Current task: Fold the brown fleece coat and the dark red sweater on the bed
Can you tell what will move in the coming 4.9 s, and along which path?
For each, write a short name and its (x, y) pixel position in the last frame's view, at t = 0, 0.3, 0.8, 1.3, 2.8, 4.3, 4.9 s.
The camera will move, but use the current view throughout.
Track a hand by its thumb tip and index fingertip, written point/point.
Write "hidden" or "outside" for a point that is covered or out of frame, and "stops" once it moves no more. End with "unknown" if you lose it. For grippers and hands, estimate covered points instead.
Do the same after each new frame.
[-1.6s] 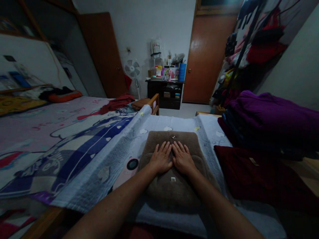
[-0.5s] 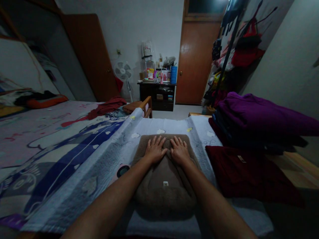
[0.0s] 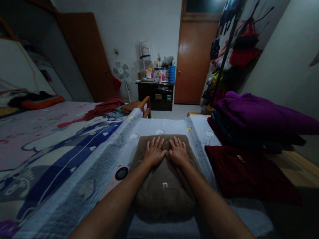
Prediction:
right hand: (171, 150)/(170, 140) (171, 150)/(170, 141) (170, 150)/(170, 141) (170, 150)/(170, 141) (171, 150)/(173, 140) (175, 149)/(178, 141) (181, 158)/(185, 149)

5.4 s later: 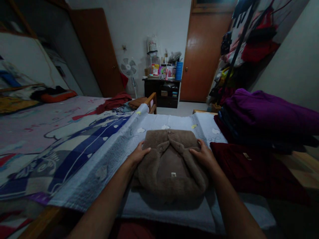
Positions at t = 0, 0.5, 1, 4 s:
brown fleece coat: (172, 166) (172, 166) (171, 166) (167, 157)
left hand: (150, 147)/(147, 141) (165, 151)/(163, 140) (166, 156)/(163, 143) (154, 130)/(156, 129)
right hand: (190, 149)/(196, 139) (178, 149)/(179, 139) (173, 155)/(175, 144) (197, 151)/(202, 148)

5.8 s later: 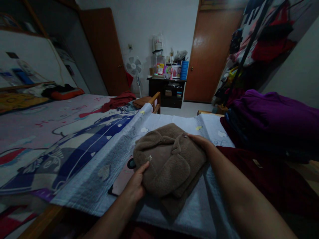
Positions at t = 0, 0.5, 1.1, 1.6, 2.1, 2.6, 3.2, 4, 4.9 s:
brown fleece coat: (169, 165) (170, 164) (170, 157) (171, 148) (170, 161) (170, 163) stops
left hand: (151, 163)/(153, 161) (152, 160)/(156, 159) (150, 153)/(155, 150) (152, 131)/(157, 137) (156, 135)/(158, 139) (150, 135)/(153, 141) (151, 140)/(153, 131) (175, 165)/(172, 152) (156, 186)/(153, 192)
right hand: (187, 135)/(187, 140) (186, 138)/(186, 142) (190, 135)/(189, 140) (203, 149)/(204, 149) (198, 173)/(204, 166) (178, 152)/(180, 143) (173, 156)/(176, 148) (174, 151)/(175, 141) (187, 135)/(187, 133)

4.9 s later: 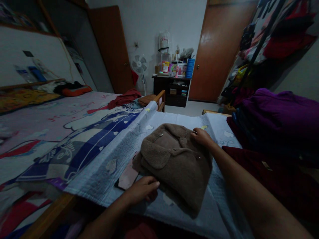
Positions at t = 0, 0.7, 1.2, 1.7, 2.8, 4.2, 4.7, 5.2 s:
brown fleece coat: (175, 162) (177, 161) (177, 163) (181, 155) (206, 149) (210, 129) stops
left hand: (161, 182)/(158, 188) (170, 169)/(168, 165) (162, 162)/(164, 159) (162, 154)/(166, 150) (178, 141)/(183, 138) (195, 122)/(196, 122) (214, 127)/(211, 123) (212, 128)/(210, 123)

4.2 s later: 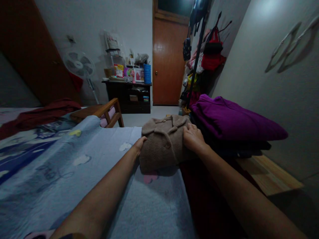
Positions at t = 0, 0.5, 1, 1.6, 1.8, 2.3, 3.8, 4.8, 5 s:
left hand: (149, 139)/(152, 136) (169, 141)/(167, 135) (168, 142)/(166, 135) (158, 162)/(150, 150) (151, 174)/(142, 156) (107, 227)/(109, 204) stops
right hand: (184, 135)/(182, 130) (176, 136)/(179, 130) (177, 137)/(179, 131) (174, 142)/(174, 139) (162, 151)/(162, 141) (136, 205)/(138, 190) (137, 205)/(138, 193) stops

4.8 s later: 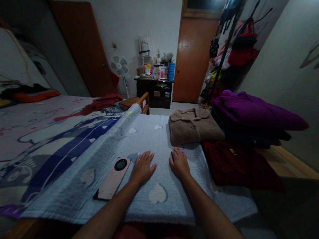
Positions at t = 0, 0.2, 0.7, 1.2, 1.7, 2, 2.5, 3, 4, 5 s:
dark red sweater: (238, 165) (238, 165) (238, 165) (238, 165) (240, 165) (243, 159) (224, 172) (180, 174) (174, 156) (170, 158)
left hand: (154, 165)/(154, 155) (154, 165)/(154, 155) (155, 164)/(153, 155) (154, 165)/(153, 155) (154, 164)/(153, 155) (168, 166)/(166, 152) (175, 153)/(175, 149) unknown
right hand: (171, 158)/(171, 153) (171, 158)/(171, 153) (172, 158)/(171, 154) (177, 156)/(175, 152) (217, 149)/(218, 145) (207, 146)/(203, 140) (187, 160)/(181, 155) (191, 163)/(187, 157) (216, 146)/(217, 139) (199, 150)/(194, 146)

